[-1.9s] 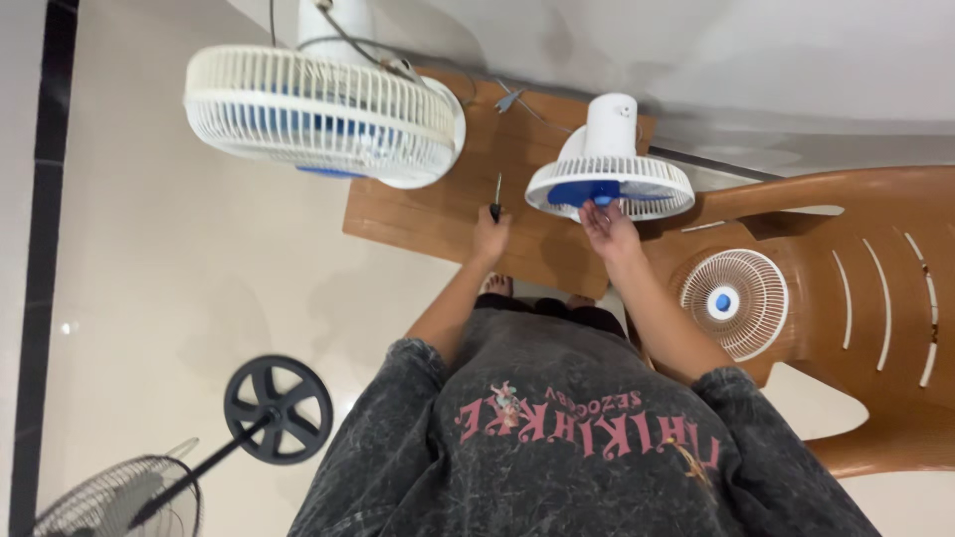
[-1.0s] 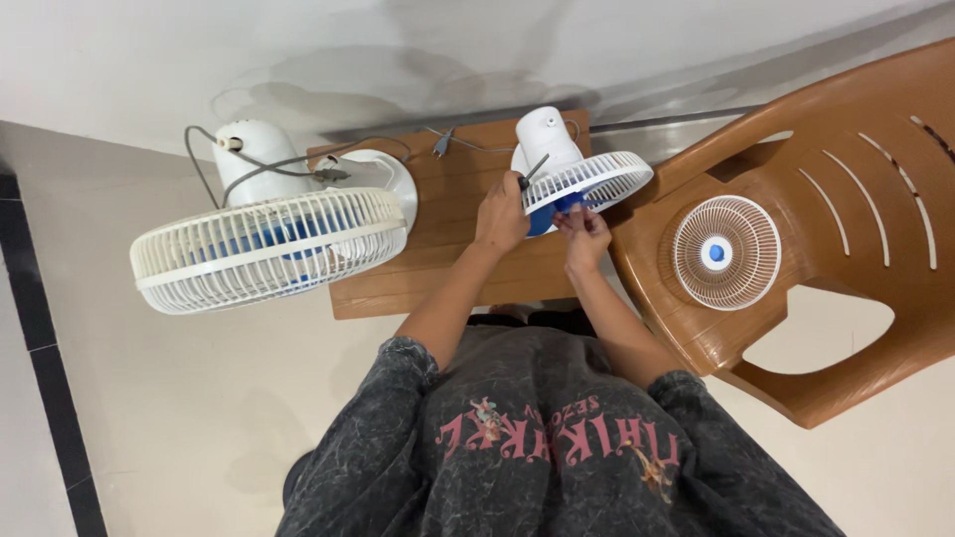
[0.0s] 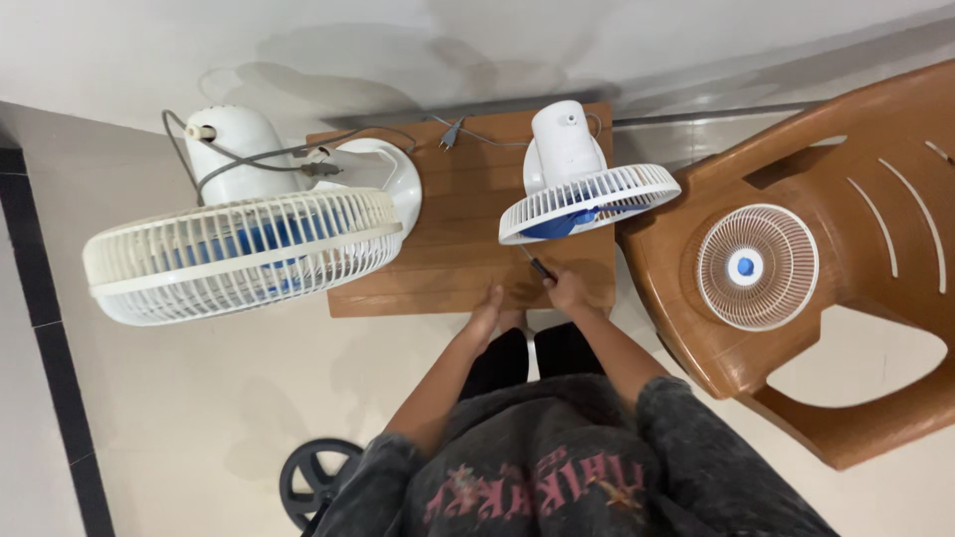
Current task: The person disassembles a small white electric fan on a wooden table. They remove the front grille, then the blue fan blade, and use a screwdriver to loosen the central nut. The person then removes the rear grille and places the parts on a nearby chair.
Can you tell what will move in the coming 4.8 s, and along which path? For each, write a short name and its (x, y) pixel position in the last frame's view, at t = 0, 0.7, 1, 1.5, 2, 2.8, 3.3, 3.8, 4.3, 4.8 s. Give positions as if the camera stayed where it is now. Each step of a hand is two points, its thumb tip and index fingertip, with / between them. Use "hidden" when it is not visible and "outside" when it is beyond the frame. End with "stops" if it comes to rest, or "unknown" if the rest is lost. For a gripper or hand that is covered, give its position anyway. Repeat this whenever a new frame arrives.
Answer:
small white electric fan: (577, 182) (577, 182) (596, 179) (580, 184) (586, 176) (593, 170) (593, 170) (582, 183) (588, 186) (612, 168)
blue fan blade: (575, 221) (581, 216) (599, 208) (591, 217) (596, 211) (599, 209) (597, 209) (588, 223) (594, 230) (603, 194)
black-handled screwdriver: (539, 267) (582, 263) stops
small blue blade cap nut: hidden hidden (610, 216) hidden hidden hidden hidden (643, 232) hidden hidden
left hand: (500, 287)/(500, 287) (554, 267)/(543, 228) (592, 226)/(585, 218) (592, 231)/(587, 227) (585, 234)/(575, 213) (576, 227)/(568, 210) (575, 228)/(565, 204) (557, 230)/(558, 212) (572, 243)/(557, 220) (561, 201)/(574, 160)
right hand: (544, 279)/(545, 269) (590, 227)/(590, 224) (593, 225)/(610, 214) (562, 222)/(587, 221) (608, 208)/(588, 220) (621, 208)/(598, 219) (615, 202)/(606, 205) (654, 208)/(652, 203) (645, 203)/(637, 204) (636, 201)/(635, 202)

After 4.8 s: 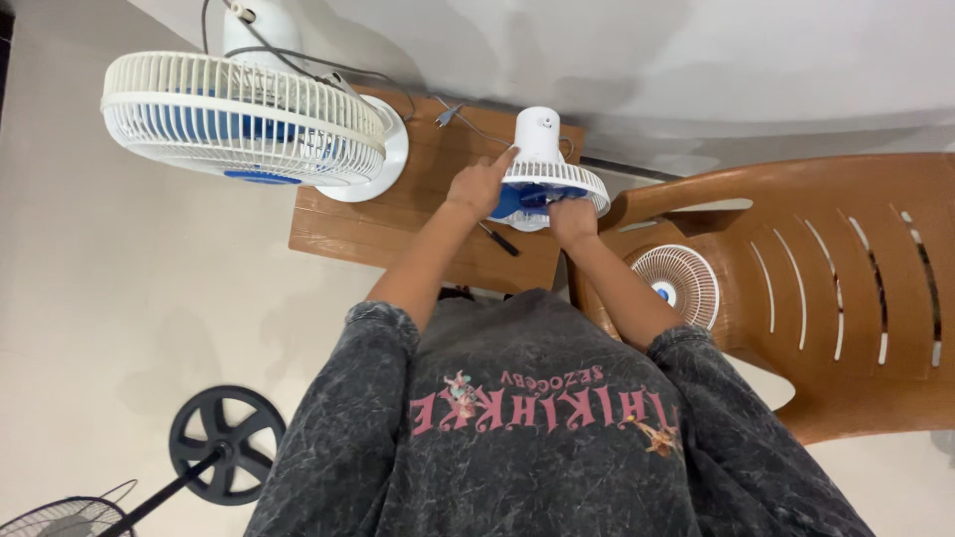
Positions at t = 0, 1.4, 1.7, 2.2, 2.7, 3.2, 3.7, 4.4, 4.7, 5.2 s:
small white electric fan: (542, 173) (540, 183) (540, 176) (533, 175) (543, 173) (541, 168) (543, 169) (524, 158) (520, 157) (518, 152)
blue fan blade: (531, 198) (531, 204) (531, 204) (533, 203) (534, 203) (538, 201) (540, 197) (527, 180) (525, 181) (521, 169)
small blue blade cap nut: hidden hidden (592, 238) hidden hidden hidden hidden hidden hidden (544, 195)
left hand: (491, 183)/(510, 151) (493, 193)/(504, 163) (477, 195)/(477, 171) (497, 203)/(498, 188) (503, 179)/(519, 163) (506, 181)/(515, 165) (506, 184)/(516, 162) (472, 176)/(479, 146) (465, 169)/(472, 142) (461, 171)/(467, 141)
right hand: (558, 215)/(558, 217) (557, 244)/(558, 237) (579, 227)/(587, 207) (565, 224)/(555, 206) (557, 218)/(551, 213) (553, 213)/(552, 208) (556, 210)/(557, 204) (540, 195)/(543, 181) (530, 198)/(537, 193) (530, 189)/(542, 176)

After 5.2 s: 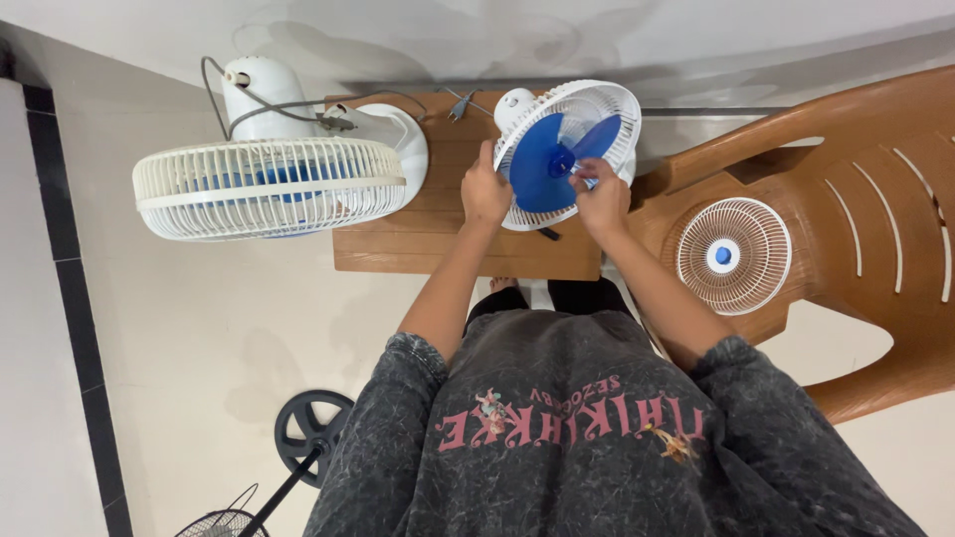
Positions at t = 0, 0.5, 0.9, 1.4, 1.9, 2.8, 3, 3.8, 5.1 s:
small white electric fan: (555, 143) (561, 147) (570, 148) (571, 149) (571, 156) (569, 160) (570, 158) (569, 151) (583, 155)
blue fan blade: (561, 161) (564, 165) (571, 172) (571, 173) (571, 180) (571, 180) (569, 178) (578, 172) (589, 178)
small blue blade cap nut: (589, 182) hidden hidden hidden (618, 223) hidden hidden hidden hidden
left hand: (496, 176)/(497, 142) (505, 181)/(503, 148) (514, 177)/(521, 147) (515, 176)/(522, 144) (516, 180)/(520, 144) (531, 173)/(530, 146) (527, 167)/(526, 143) (537, 167)/(533, 153) (539, 176)/(539, 152)
right hand: (573, 179)/(585, 162) (556, 187)/(565, 147) (565, 194)/(572, 158) (563, 196)/(576, 161) (611, 205)/(605, 197) (581, 215)/(586, 205) (579, 194)/(582, 201) (562, 177)/(585, 180) (567, 179)/(589, 173)

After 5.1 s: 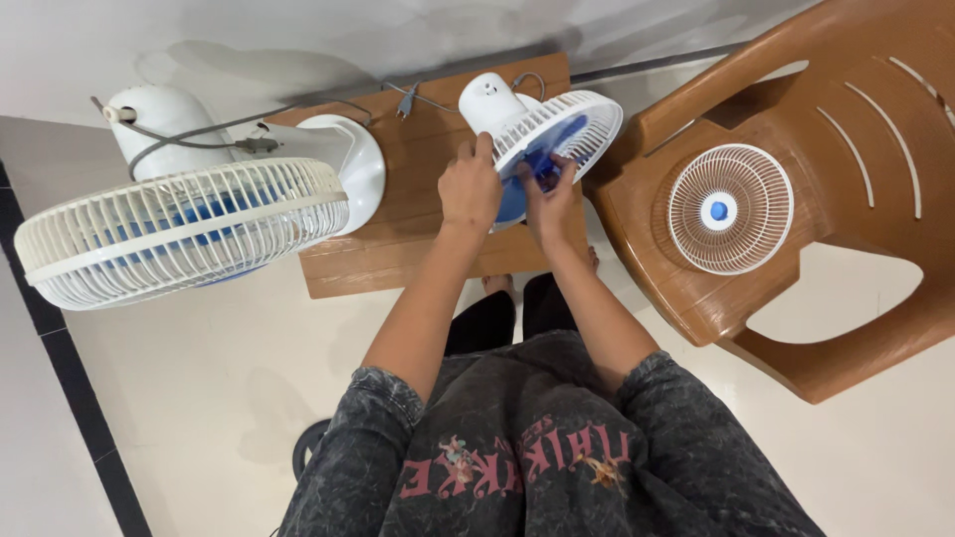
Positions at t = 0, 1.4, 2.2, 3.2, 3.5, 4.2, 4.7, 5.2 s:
small white electric fan: (531, 140) (584, 166) (575, 168) (496, 162) (483, 160) (476, 160) (479, 164) (468, 170)
blue fan blade: (540, 166) (719, 239) (704, 233) (714, 223) (707, 224) (705, 224) (698, 221) (698, 219)
left hand: (488, 171)/(483, 146) (486, 167)/(487, 151) (481, 172)/(485, 153) (437, 68)/(424, 69) (428, 68)/(427, 79) (427, 68)/(430, 81) (431, 72)/(432, 82) (424, 77)/(422, 85)
right hand: (523, 168)/(547, 156) (709, 227)/(726, 230) (692, 221)/(714, 222) (710, 209)/(724, 202) (702, 211)/(718, 204) (700, 212)/(714, 204) stops

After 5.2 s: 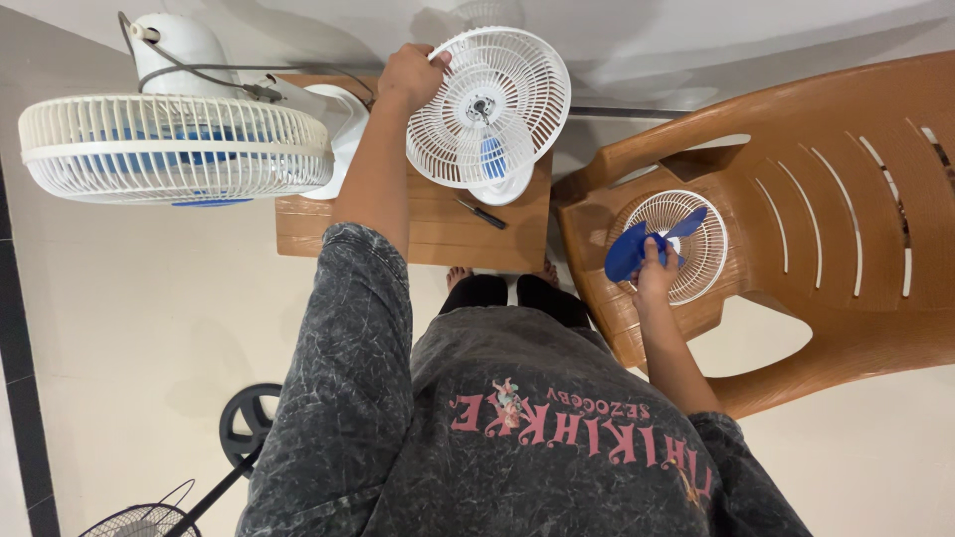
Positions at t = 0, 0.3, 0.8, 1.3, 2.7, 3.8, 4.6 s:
small white electric fan: (485, 113) (486, 114) (505, 138) (515, 147) (484, 151) stops
blue fan blade: (654, 243) (653, 244) (647, 242) (646, 245) (639, 250) (658, 264) (599, 221)
left hand: (446, 52)/(441, 62) (447, 57)/(441, 65) (467, 114)/(466, 106) (477, 136)/(480, 121) (484, 215)/(481, 206) (525, 284)/(532, 283) (426, 282)/(431, 284)
right hand: (650, 238)/(662, 236) (648, 238)/(659, 236) (641, 237)/(649, 235) (637, 239)/(647, 238) (637, 248)/(654, 250) (629, 279)/(652, 275) (499, 264)/(500, 259)

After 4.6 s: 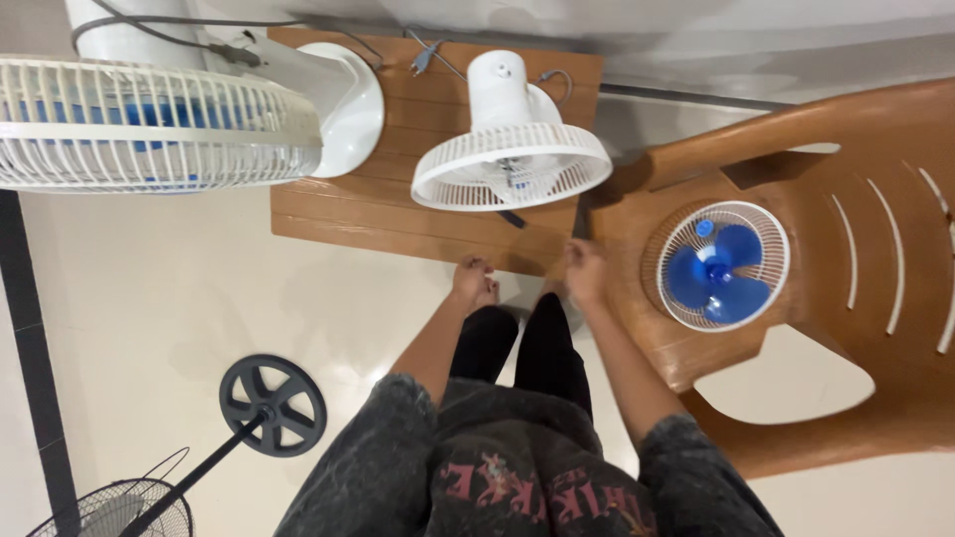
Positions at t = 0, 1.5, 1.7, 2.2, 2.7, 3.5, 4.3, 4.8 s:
small white electric fan: (509, 148) (533, 63) (531, 49) (531, 53) (531, 42) (557, 52) (558, 94) (559, 114)
black-handled screwdriver: (507, 215) (704, 77) (688, 71) (682, 66) (687, 51) (700, 67) (685, 113) (663, 210)
left hand: (486, 259)/(490, 260) (453, 39)/(458, 49) (451, 28)/(455, 40) (451, 29)/(454, 39) (447, 10)/(450, 22) (474, 16)/(469, 33) (484, 85)/(481, 85) (483, 141)/(450, 108)
right hand: (569, 248)/(571, 242) (647, 99)/(673, 82) (632, 92)/(656, 75) (626, 91)/(653, 77) (629, 76)/(654, 69) (642, 90)/(667, 83) (637, 132)/(654, 128) (672, 214)/(640, 233)

